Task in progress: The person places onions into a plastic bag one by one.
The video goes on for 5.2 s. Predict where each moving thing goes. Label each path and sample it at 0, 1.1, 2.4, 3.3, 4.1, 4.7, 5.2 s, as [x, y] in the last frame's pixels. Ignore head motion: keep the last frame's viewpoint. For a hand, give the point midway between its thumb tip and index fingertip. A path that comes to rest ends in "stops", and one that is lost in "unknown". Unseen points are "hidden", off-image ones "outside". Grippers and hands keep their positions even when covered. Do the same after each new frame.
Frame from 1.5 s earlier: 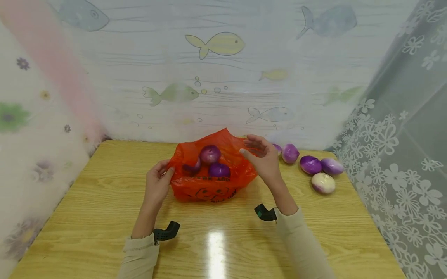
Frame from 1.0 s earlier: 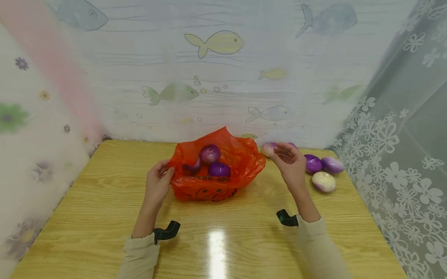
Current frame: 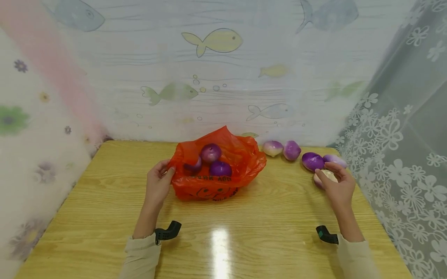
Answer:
cream-white onion: [325, 178] [326, 180] [323, 180] [309, 177] [278, 180] [252, 177] [233, 167]
right hand: [318, 166] [327, 179] [322, 177] [307, 176] [278, 180] [252, 176] [233, 167]

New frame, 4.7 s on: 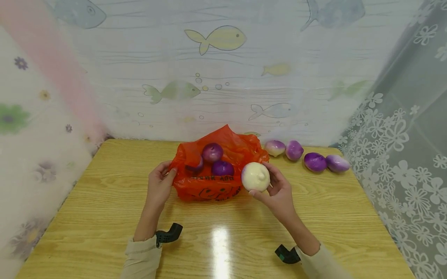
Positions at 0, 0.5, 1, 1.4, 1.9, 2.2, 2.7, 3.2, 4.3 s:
cream-white onion: [256, 177] [237, 168] [226, 159] [227, 155] stops
right hand: [255, 177] [235, 167] [226, 156] [225, 151] [228, 148] [226, 146] [229, 148] [228, 147] [230, 143]

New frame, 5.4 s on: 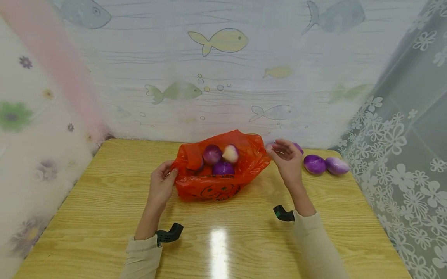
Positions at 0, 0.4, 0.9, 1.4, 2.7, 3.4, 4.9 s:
pale lilac and white onion: [337, 166] [337, 166] [337, 166] [337, 166] [338, 166] [339, 165] [311, 164]
right hand: [269, 146] [288, 155] [321, 161] [338, 162] [339, 162] [337, 163] [307, 165]

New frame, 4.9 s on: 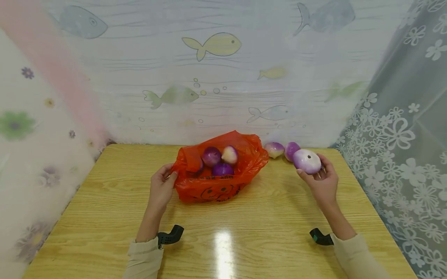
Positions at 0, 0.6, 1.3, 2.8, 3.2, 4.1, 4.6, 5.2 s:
pale lilac and white onion: [307, 161] [281, 165] [262, 164] [218, 155] [214, 157] [203, 165] [198, 171] [197, 175]
right hand: [305, 163] [281, 167] [261, 166] [218, 154] [213, 155] [199, 165] [197, 170] [196, 175]

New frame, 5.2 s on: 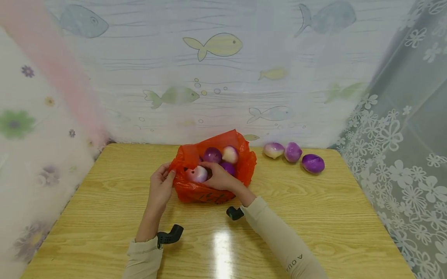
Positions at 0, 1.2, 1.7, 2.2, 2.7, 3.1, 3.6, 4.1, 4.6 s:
right hand: [196, 174] [198, 169] [208, 162] [255, 143] [302, 141] [316, 153] [320, 159] [314, 161] [310, 161]

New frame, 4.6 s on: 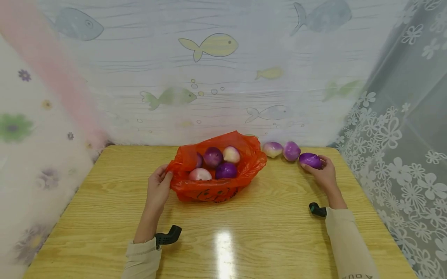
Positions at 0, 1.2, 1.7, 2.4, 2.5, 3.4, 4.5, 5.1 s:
deep purple onion: [310, 161] [301, 160] [296, 157] [280, 154] [276, 155] [237, 166] [210, 161] [204, 162]
right hand: [309, 160] [301, 159] [295, 156] [280, 156] [277, 156] [239, 166] [210, 160] [201, 160]

